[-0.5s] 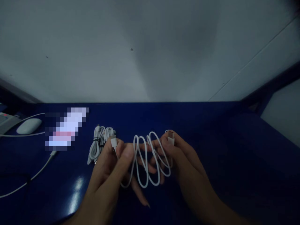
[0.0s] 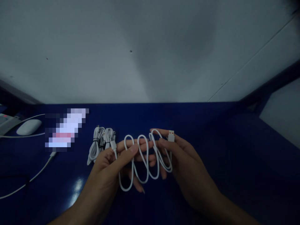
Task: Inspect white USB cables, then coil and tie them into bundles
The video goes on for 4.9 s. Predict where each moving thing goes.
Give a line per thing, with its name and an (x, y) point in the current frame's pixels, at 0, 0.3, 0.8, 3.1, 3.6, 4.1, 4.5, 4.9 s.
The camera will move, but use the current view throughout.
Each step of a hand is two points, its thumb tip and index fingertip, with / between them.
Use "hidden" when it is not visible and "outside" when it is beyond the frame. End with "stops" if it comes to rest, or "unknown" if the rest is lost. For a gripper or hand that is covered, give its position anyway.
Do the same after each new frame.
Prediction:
white USB cable: (143, 159) (142, 155) (144, 153) (147, 160) (147, 161) (131, 147) (130, 151) (138, 149)
left hand: (142, 145)/(150, 146) (138, 145)/(146, 140) (128, 138)/(140, 127) (133, 138)/(147, 133) (134, 141)/(146, 133) (109, 128)/(128, 117) (118, 132)/(134, 123) (125, 132)/(140, 127)
right hand: (157, 135)/(152, 133) (159, 133)/(148, 138) (166, 124)/(152, 126) unknown

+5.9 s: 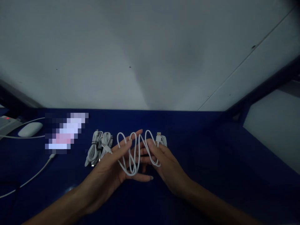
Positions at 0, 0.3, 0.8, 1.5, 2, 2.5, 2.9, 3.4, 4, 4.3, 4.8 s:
left hand: (133, 141)/(141, 133) (141, 151)/(149, 142) (130, 152)/(144, 142) (123, 143)/(139, 137) (122, 157)/(140, 140) (121, 150)/(139, 140) (121, 155)/(141, 142) (118, 162)/(141, 142) (114, 163)/(140, 142) (114, 164)/(139, 143) (116, 160)/(141, 144)
right hand: (146, 138)/(135, 149) (151, 136)/(134, 148) (148, 140)/(132, 151) (154, 137)/(143, 144) (156, 131)/(143, 137) (158, 130)/(145, 136) (156, 132)/(145, 139) (158, 131)/(146, 139) (159, 131)/(147, 138) (161, 130)/(149, 136) (157, 133)/(143, 140)

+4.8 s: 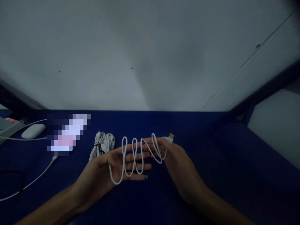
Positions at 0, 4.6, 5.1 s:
white USB cable: (140, 157) (132, 166) (120, 153)
left hand: (120, 162)/(145, 146) (125, 161)/(142, 148) (113, 151)/(126, 135)

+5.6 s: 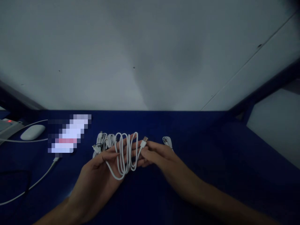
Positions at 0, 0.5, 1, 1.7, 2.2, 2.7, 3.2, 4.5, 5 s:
white USB cable: (126, 155) (133, 159) (140, 158) (149, 158) (150, 158) (151, 159) stops
left hand: (120, 153)/(131, 133) (127, 159)/(140, 140) (129, 150)/(144, 141) (129, 155)/(148, 143) (129, 154)/(146, 142) (128, 155)/(149, 142) (126, 158)/(148, 142) stops
right hand: (139, 148)/(128, 152) (147, 146)/(138, 147) (163, 139)/(152, 143) (173, 139)/(161, 143) (172, 139)/(160, 144) (174, 139)/(160, 144) (177, 139)/(164, 143) (173, 140)/(159, 146) (173, 139)/(161, 145)

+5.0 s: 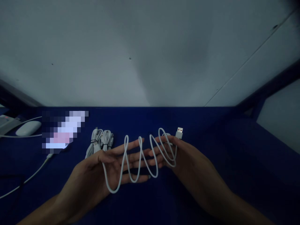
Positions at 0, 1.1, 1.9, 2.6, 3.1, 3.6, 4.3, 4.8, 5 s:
left hand: (117, 155)/(142, 138) (115, 154)/(141, 141) (117, 155)/(143, 141) (119, 157)/(145, 144) (118, 157)/(145, 145) (118, 156)/(141, 141) (114, 157)/(138, 138) (114, 157)/(138, 135) (120, 159)/(142, 137)
right hand: (169, 135)/(155, 141) (169, 136)/(156, 143) (169, 136)/(153, 145) (171, 135)/(156, 143) (170, 136)/(153, 143) (171, 135)/(155, 143) (170, 136)/(155, 145) (165, 144)/(154, 144) (163, 150)/(155, 148)

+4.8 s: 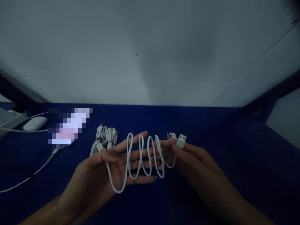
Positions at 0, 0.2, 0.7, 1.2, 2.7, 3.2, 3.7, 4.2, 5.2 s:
white USB cable: (144, 159) (144, 158) (142, 181) (139, 222) (142, 183) (144, 184) (144, 179) (137, 183) (143, 195)
left hand: (119, 154)/(144, 134) (126, 157)/(147, 136) (161, 214)/(166, 181) outside/(178, 197) (149, 165)/(150, 205) (146, 171)/(140, 198) (141, 164)/(143, 194) (146, 165)/(148, 201) (154, 180)/(141, 213)
right hand: (171, 144)/(159, 143) (170, 150)/(160, 147) (147, 189)/(140, 159) (139, 214)/(136, 214) (153, 171)/(158, 183) (147, 166)/(153, 177) (146, 153)/(154, 171) (143, 157)/(154, 176) (148, 169)/(156, 182)

